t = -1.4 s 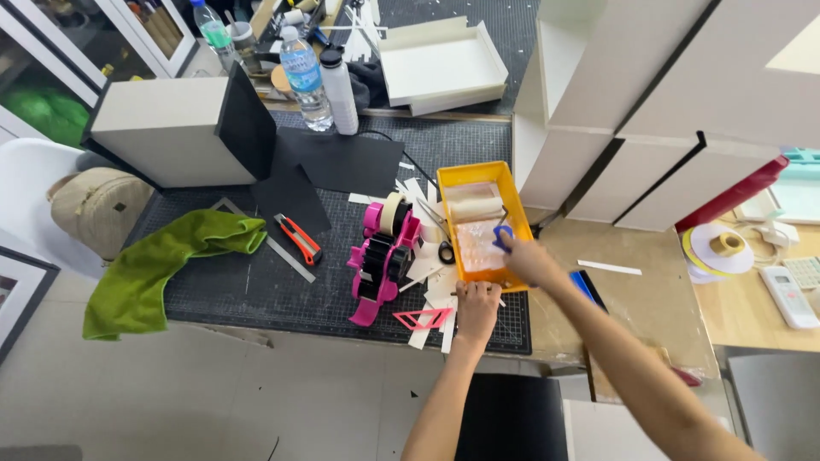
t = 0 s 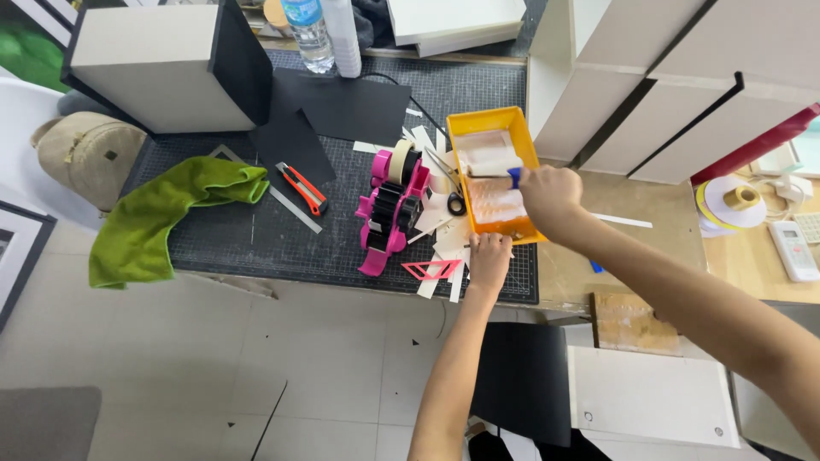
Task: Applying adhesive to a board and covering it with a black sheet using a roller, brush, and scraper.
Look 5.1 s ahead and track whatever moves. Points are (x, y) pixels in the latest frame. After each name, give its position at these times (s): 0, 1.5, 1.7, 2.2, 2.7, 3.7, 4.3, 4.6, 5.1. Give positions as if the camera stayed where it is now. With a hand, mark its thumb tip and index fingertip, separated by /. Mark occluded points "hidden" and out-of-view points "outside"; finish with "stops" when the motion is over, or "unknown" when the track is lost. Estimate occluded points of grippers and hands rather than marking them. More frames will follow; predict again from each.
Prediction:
paint roller with blue handle: (515, 177) outside outside outside (766, 430) outside (734, 398) (722, 398) (736, 400)
white board box: (647, 394) (703, 420) (701, 420) (707, 427) (712, 427) (715, 423) (718, 424) (711, 422) (699, 416)
black sheet: (523, 380) (570, 388) (583, 386) (585, 391) (587, 388) (587, 390) (591, 390) (588, 389) (581, 385)
left hand: (501, 249)/(505, 244) (586, 420)/(563, 419) (586, 421)/(564, 411) (590, 424)/(566, 410) (592, 417)/(566, 409) (593, 422)/(572, 407) (595, 413)/(564, 413) (591, 415)/(564, 417) (581, 411)/(559, 411)
right hand: (536, 200)/(532, 193) outside outside outside (811, 451)/(771, 428) outside (769, 414)/(733, 394) (761, 415)/(725, 395) (763, 414)/(725, 394)

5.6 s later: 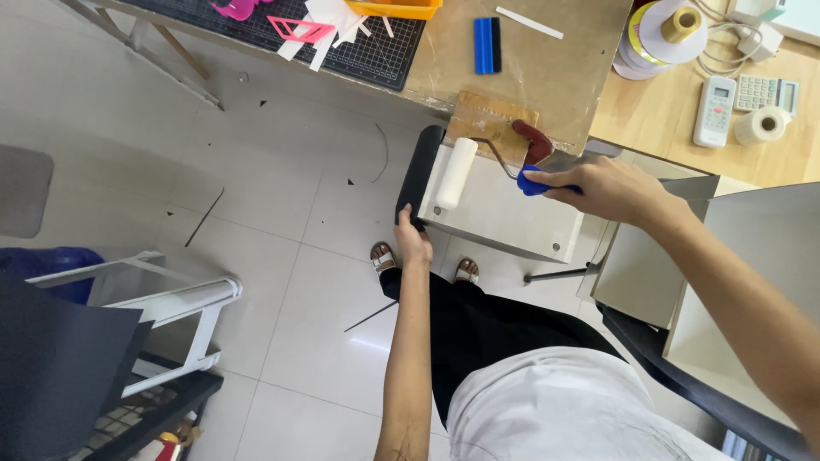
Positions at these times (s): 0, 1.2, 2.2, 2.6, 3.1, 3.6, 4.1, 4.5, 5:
paint roller with blue handle: (528, 181) (502, 178) (581, 198) (561, 191) (617, 211) (607, 218) (542, 197) (554, 195) (583, 204)
white board box: (501, 206) (499, 209) (506, 200) (507, 201) (509, 202) (511, 199) (464, 190) (423, 185) (423, 187)
black sheet: (419, 175) (413, 176) (417, 170) (417, 171) (416, 170) (346, 165) stops
left hand: (409, 193)/(402, 204) (409, 196)/(403, 204) (407, 204)/(409, 203) (411, 188)/(400, 205) (407, 204)/(414, 200) (414, 249)/(415, 249) (470, 235)/(499, 255) (445, 231)/(471, 231) (447, 235)/(473, 229)
right hand: (542, 194)/(519, 175) (525, 192)/(502, 173) (592, 217)/(571, 197) (573, 203)/(550, 186) (630, 223)/(608, 205) (629, 235)/(606, 213) (568, 210)/(548, 193) (578, 205)/(555, 188) (606, 214)/(582, 198)

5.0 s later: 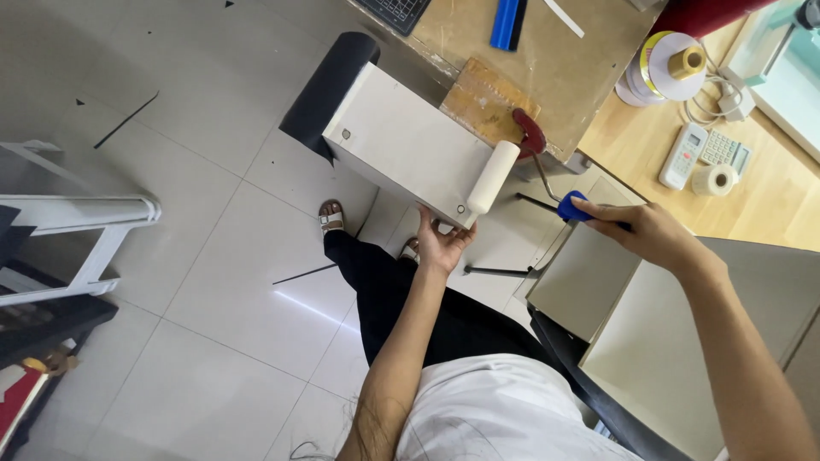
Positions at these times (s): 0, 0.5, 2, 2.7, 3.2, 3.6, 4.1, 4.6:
paint roller with blue handle: (570, 206) (548, 197) (576, 229) (481, 149) (456, 168) (430, 171) (445, 185) (515, 232)
left hand: (421, 204)/(446, 205) (420, 201)/(443, 211) (421, 203)/(446, 211) (425, 206)/(445, 212) (429, 208)/(445, 213) (429, 208)/(444, 214) (428, 206)/(444, 212) (441, 221)/(449, 216)
right hand: (590, 221)/(569, 200) (572, 223)/(557, 199) (597, 248)/(584, 225) (502, 165)/(484, 145) (476, 189)/(460, 170) (455, 194)/(438, 173) (461, 203)/(445, 182) (530, 250)/(513, 223)

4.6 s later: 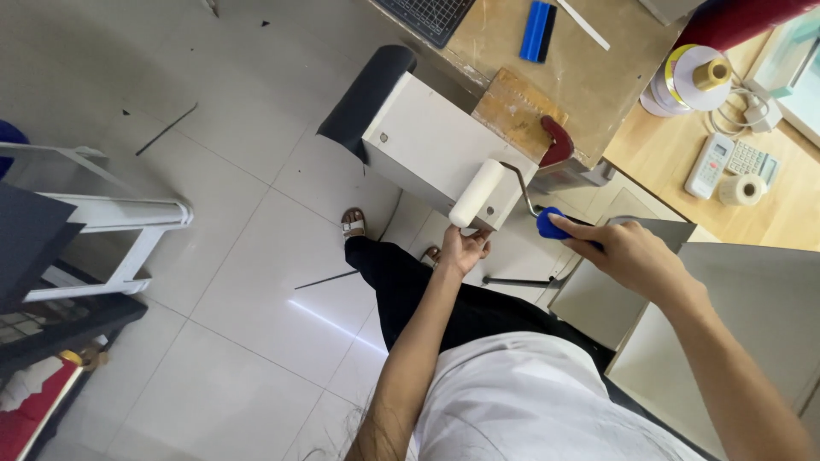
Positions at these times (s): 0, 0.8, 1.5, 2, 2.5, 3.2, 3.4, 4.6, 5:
paint roller with blue handle: (548, 223) (544, 227) (557, 238) (549, 229) (568, 249) (576, 200) (550, 179) (619, 207) (704, 225)
left hand: (468, 221)/(475, 216) (456, 206)/(468, 212) (460, 209)/(467, 212) (458, 206)/(468, 210) (465, 217)/(472, 214) (465, 211)/(468, 210) (465, 208)/(465, 208) (463, 209)/(473, 209) (436, 195)/(398, 187)
right hand: (564, 240)/(545, 215) (567, 251)/(553, 227) (575, 262)/(564, 237) (570, 254)/(557, 229) (582, 269)/(565, 241) (599, 223)/(577, 197) (568, 192)/(549, 172) (646, 224)/(624, 204) (738, 257)/(721, 200)

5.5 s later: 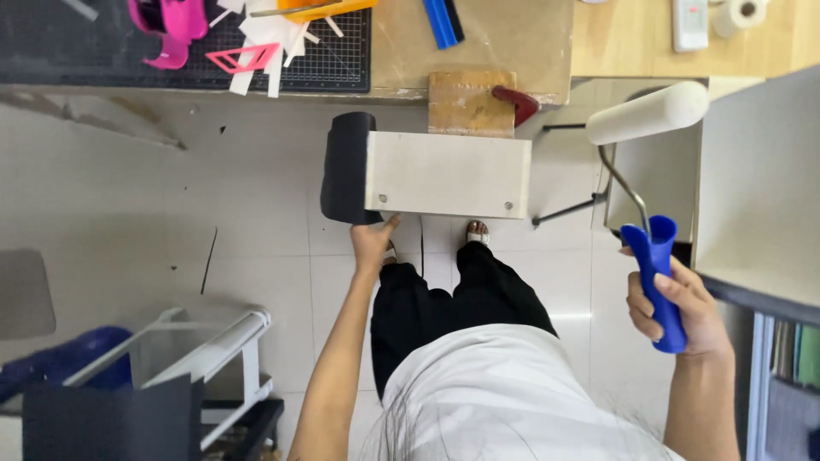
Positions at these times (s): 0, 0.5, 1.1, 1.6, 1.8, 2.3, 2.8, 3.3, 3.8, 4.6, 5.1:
paint roller with blue handle: (650, 239) (605, 290) (588, 282) (582, 325) (588, 323) (562, 304) (576, 316) (617, 295) (614, 261) (666, 272) (601, 300)
white board box: (447, 174) (474, 173) (472, 177) (475, 180) (474, 180) (473, 178) (475, 176) (476, 179) (474, 185) (475, 185) (506, 174)
black sheet: (347, 168) (377, 169) (374, 166) (377, 163) (376, 163) (374, 164) (375, 166) (375, 169) (372, 177) (371, 177) (392, 174)
left hand: (403, 214)/(378, 196) (421, 212)/(399, 187) (404, 211)/(392, 190) (400, 208)/(395, 191) (401, 208)/(393, 189) (400, 209)/(392, 190) (401, 212)/(393, 192) (404, 211)/(397, 193) (400, 218)/(397, 199) (400, 219)/(394, 200) (430, 218)/(423, 201)
right hand: (658, 281)/(626, 252) (600, 305)/(620, 282) (584, 296)/(596, 273) (575, 343)/(587, 318) (583, 344)/(591, 317) (554, 322)/(567, 292) (572, 340)/(580, 311) (631, 322)/(605, 288) (642, 281)/(605, 255) (687, 294)/(654, 261) (620, 339)/(612, 286)

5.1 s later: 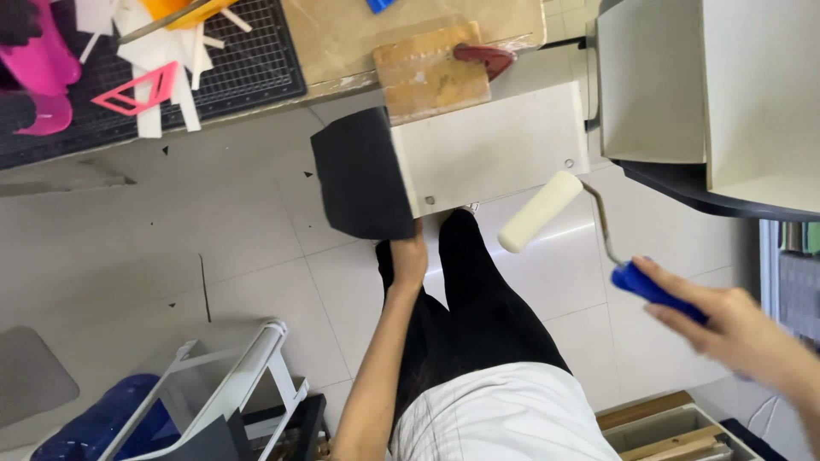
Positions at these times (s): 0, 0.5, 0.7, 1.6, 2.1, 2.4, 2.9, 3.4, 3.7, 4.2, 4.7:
paint roller with blue handle: (629, 275) (427, 301) (407, 284) (419, 303) (514, 328) (516, 282) (499, 257) (585, 268) (502, 180) outside outside
black sheet: (363, 175) (365, 170) (361, 164) (372, 165) (353, 173) (355, 175) (352, 175) (352, 176) (359, 176) (349, 192) (325, 194)
left hand: (419, 219)/(405, 200) (403, 223)/(395, 199) (397, 205)/(391, 193) (408, 211)/(405, 198) (397, 219)/(403, 199) (395, 219)/(403, 199) (394, 218)/(409, 212) (393, 217)/(393, 196) (431, 238)/(425, 221) (425, 240)/(419, 243) (378, 247)/(376, 209)
right hand: (659, 317)/(639, 257) (432, 337)/(434, 287) (409, 318)/(412, 272) (422, 336)/(425, 295) (529, 374)/(525, 319) (543, 310)/(510, 282) (523, 283)/(492, 258) (614, 280)/(573, 240) (515, 244)/(505, 166) (171, 47)/outside (321, 234)/(302, 192)

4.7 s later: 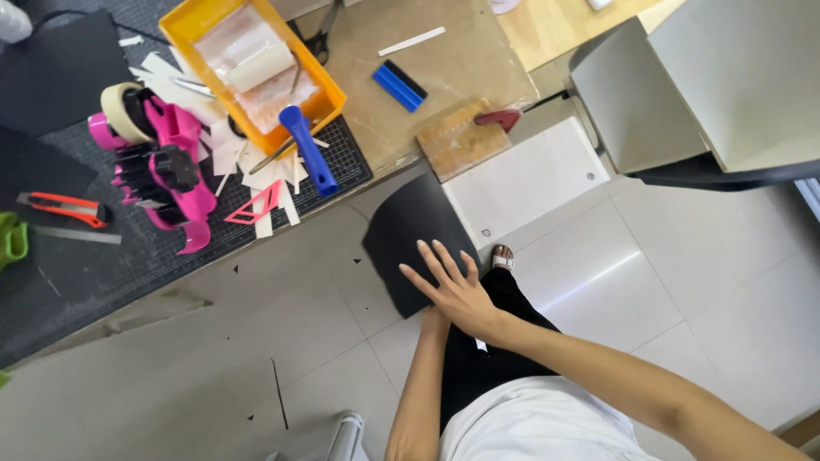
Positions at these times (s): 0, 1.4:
white board box: (525, 182) (559, 155)
black sheet: (415, 241) (501, 191)
left hand: (463, 277)/(454, 247) (449, 179)/(434, 165)
right hand: (421, 270)/(404, 237) (557, 179)/(561, 180)

